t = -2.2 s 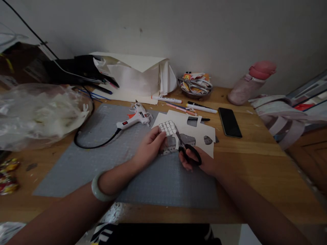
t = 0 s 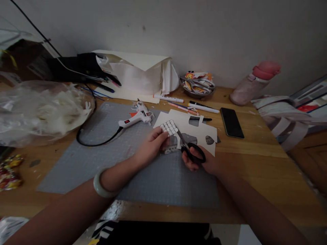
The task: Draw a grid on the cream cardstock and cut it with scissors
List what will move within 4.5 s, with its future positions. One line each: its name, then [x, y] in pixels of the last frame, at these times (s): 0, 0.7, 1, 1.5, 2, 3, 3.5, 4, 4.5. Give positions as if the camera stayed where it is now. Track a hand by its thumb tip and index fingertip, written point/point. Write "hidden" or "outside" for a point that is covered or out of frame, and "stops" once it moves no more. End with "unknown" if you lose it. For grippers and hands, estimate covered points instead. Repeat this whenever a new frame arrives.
small cream cardstock piece with drawn grid: [170, 128] [171, 133] [171, 133] [171, 133] [170, 131] [173, 138] [172, 136] [170, 133] [170, 132]
left hand: [169, 132]/[167, 140] [178, 141]/[173, 150] [177, 141]/[173, 150] [177, 140]/[173, 150] [175, 139]/[173, 149] [175, 148]/[166, 157] [172, 145]/[163, 156] [170, 140]/[164, 152] [166, 136]/[162, 150]

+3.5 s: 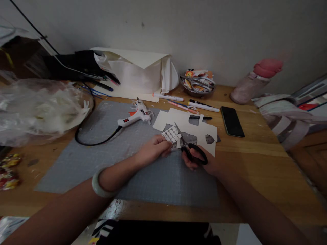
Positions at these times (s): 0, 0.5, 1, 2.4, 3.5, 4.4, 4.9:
black-handled scissors: [185, 145] [184, 144] [184, 144] [184, 144] [183, 146] [191, 136] [200, 134]
small cream cardstock piece with drawn grid: [172, 135] [170, 132] [170, 131] [173, 133] [173, 135] [177, 144] [180, 156]
left hand: [171, 144]/[163, 155] [169, 139]/[163, 152] [166, 135]/[162, 149] [175, 142]/[169, 154] [178, 142]/[172, 158] [179, 155]/[171, 163] [182, 169]/[173, 174]
right hand: [188, 149]/[188, 163] [188, 148]/[188, 163] [189, 149]/[188, 163] [188, 147]/[184, 162] [185, 150]/[181, 163] [189, 140]/[187, 151] [187, 150]/[190, 146]

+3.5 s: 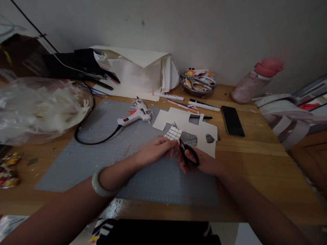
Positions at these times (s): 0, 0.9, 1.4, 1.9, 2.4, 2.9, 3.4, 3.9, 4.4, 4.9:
black-handled scissors: [183, 145] [192, 135] [200, 133] [203, 131] [199, 134] [189, 142] [185, 146] stops
small cream cardstock piece with drawn grid: [173, 134] [177, 144] [180, 155] [181, 145] [178, 141] [170, 131] [171, 133] [171, 133] [171, 133] [178, 139]
left hand: [178, 141]/[172, 157] [179, 154]/[171, 162] [182, 168]/[173, 173] [178, 147]/[173, 157] [179, 147]/[175, 154] [174, 136]/[170, 145] [175, 139]/[171, 148] [175, 139]/[170, 147] [173, 136]/[170, 146] [179, 143]/[173, 153]
right hand: [185, 150]/[181, 162] [189, 139]/[187, 150] [187, 149]/[190, 146] [187, 144]/[192, 141] [184, 145]/[189, 144] [192, 149]/[184, 160] [188, 153]/[185, 164] [188, 153]/[186, 164] [188, 153]/[185, 164] [191, 152]/[182, 163]

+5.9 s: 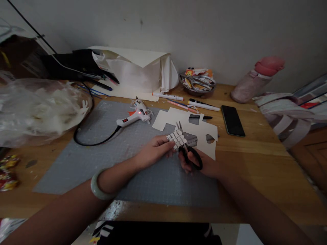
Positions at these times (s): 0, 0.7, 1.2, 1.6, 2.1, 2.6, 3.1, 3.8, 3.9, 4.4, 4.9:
small cream cardstock piece with drawn grid: [177, 139] [170, 136] [172, 138] [172, 138] [171, 137] [169, 135] [168, 134] [167, 130] [166, 130] [165, 129] [167, 135]
left hand: [177, 143]/[172, 153] [169, 135]/[165, 145] [171, 137]/[167, 147] [171, 137]/[168, 146] [171, 136]/[167, 146] [169, 134]/[164, 143] [167, 133]/[164, 142] [164, 128]/[164, 138] [167, 130]/[167, 140] [171, 133]/[170, 142] [172, 138]/[170, 149]

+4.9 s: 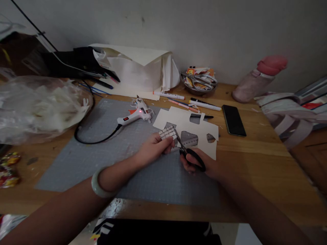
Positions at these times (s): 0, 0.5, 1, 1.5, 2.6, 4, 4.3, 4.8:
small cream cardstock piece with drawn grid: [168, 134] [167, 133] [167, 133] [167, 133] [167, 129] [169, 127] [171, 131] [173, 133]
left hand: [173, 137]/[171, 148] [173, 136]/[170, 149] [173, 137]/[171, 149] [173, 137]/[171, 148] [170, 133]/[168, 144] [169, 131]/[169, 141] [176, 138]/[174, 150] [180, 141]/[177, 153]

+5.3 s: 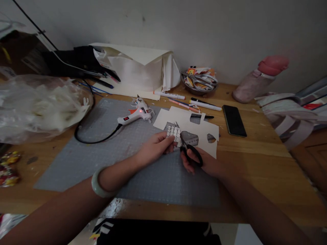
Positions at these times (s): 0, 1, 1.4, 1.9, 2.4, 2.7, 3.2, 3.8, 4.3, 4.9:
left hand: [176, 136]/[174, 146] [174, 134]/[170, 144] [175, 136]/[169, 147] [176, 138]/[169, 149] [174, 138]/[168, 148] [172, 136]/[168, 146] [171, 134]/[167, 143] [169, 133]/[166, 140] [168, 132]/[166, 140] [179, 140]/[175, 150]

